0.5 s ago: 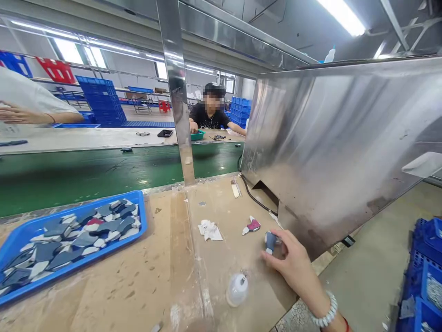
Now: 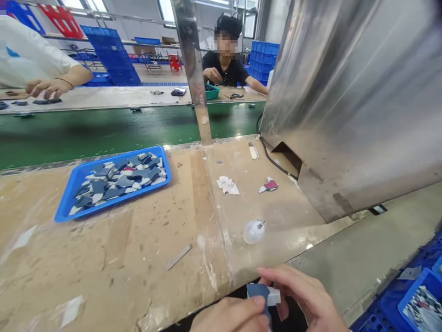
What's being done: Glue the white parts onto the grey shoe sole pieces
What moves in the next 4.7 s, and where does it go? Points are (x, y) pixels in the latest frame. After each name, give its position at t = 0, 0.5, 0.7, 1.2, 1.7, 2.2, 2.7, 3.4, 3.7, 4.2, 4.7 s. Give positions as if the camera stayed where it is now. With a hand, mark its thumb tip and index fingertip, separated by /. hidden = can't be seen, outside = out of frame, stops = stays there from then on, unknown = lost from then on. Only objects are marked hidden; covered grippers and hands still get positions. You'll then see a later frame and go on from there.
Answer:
translucent glue bottle with needle tip: (253, 231) (253, 231) (253, 231) (253, 231) (253, 231) (265, 244) (262, 254) (245, 264) (244, 267) (242, 274) (252, 276)
grey and white sole piece: (271, 232) (225, 328) outside (217, 316) (204, 279) (203, 280) (203, 277) (206, 281) stops

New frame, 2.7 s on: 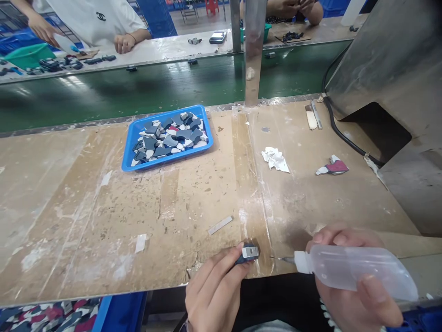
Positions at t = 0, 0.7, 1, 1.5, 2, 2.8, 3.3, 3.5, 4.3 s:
translucent glue bottle with needle tip: (356, 269) (326, 275) (327, 281) (320, 287) (338, 295) (349, 276) (339, 272) (330, 271) (350, 246)
grey and white sole piece: (248, 253) (251, 257) (251, 257) (251, 257) (250, 257) (258, 259) (255, 253) stops
left hand: (236, 264)/(249, 267) (235, 271)/(251, 270) (235, 272)/(251, 271) (236, 272)/(252, 271) (240, 268)/(251, 275) (252, 269)/(257, 268) (246, 259)/(249, 277) (246, 256)/(248, 276) (241, 256)/(244, 275)
right hand: (365, 268)/(338, 248) (329, 284)/(317, 258) (332, 289)/(317, 260) (321, 302)/(310, 263) (341, 301)/(322, 268) (336, 274)/(323, 253) (315, 280)/(313, 252) (311, 277)/(307, 254) (339, 245)/(348, 230)

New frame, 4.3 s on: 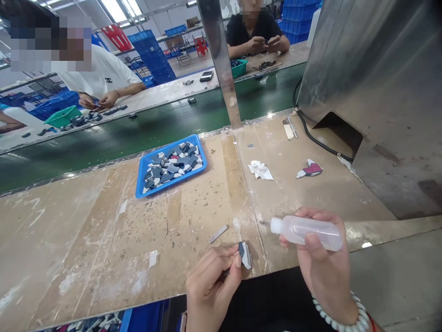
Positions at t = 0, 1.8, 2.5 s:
translucent glue bottle with needle tip: (307, 232) (292, 218) (292, 218)
grey and white sole piece: (244, 255) outside outside
left hand: (235, 258)/(238, 273) outside outside
right hand: (303, 234)/(314, 222) outside/(269, 330) outside/(270, 320)

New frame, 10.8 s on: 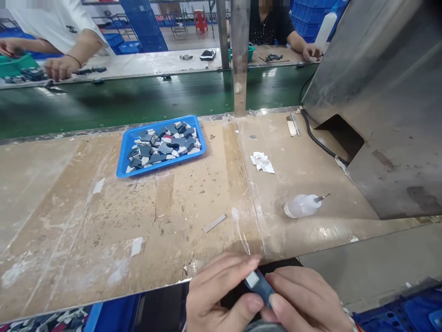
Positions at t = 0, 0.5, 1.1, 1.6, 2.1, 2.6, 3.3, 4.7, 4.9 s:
translucent glue bottle with needle tip: (303, 206) (303, 206) (297, 207) (304, 208) (306, 221) (308, 239) (295, 246) (320, 238) (321, 240)
maroon, grey and white sole piece: (261, 288) (237, 235) (237, 229) (239, 226) (242, 232) (243, 233) (242, 234) (257, 245) (255, 242)
left hand: (266, 308)/(261, 264) (233, 239)/(243, 230) (235, 236)/(235, 226) (233, 235)/(238, 231) (228, 249)/(244, 243) (229, 247)/(245, 245) (233, 246)/(245, 245) (251, 250)/(255, 247) (249, 246)/(252, 251)

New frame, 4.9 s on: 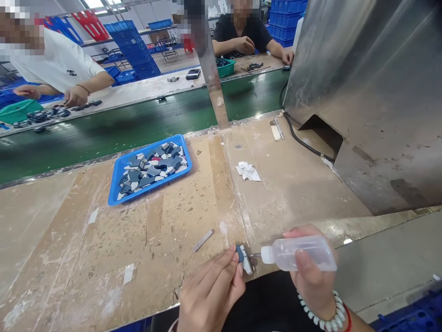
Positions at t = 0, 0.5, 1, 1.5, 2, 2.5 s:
translucent glue bottle with needle tip: (300, 254) (295, 260) (292, 263) (293, 265) (283, 221) (283, 215)
left hand: (237, 264)/(241, 269) (236, 263)/(242, 269) (233, 261)/(241, 265) (232, 263)/(241, 270) (232, 267)/(239, 267) (231, 277)/(239, 262)
right hand: (290, 249)/(285, 242) (286, 258)/(281, 248) (284, 263)/(279, 249) (284, 271)/(279, 251) (271, 231)/(290, 213) (316, 233)/(322, 228)

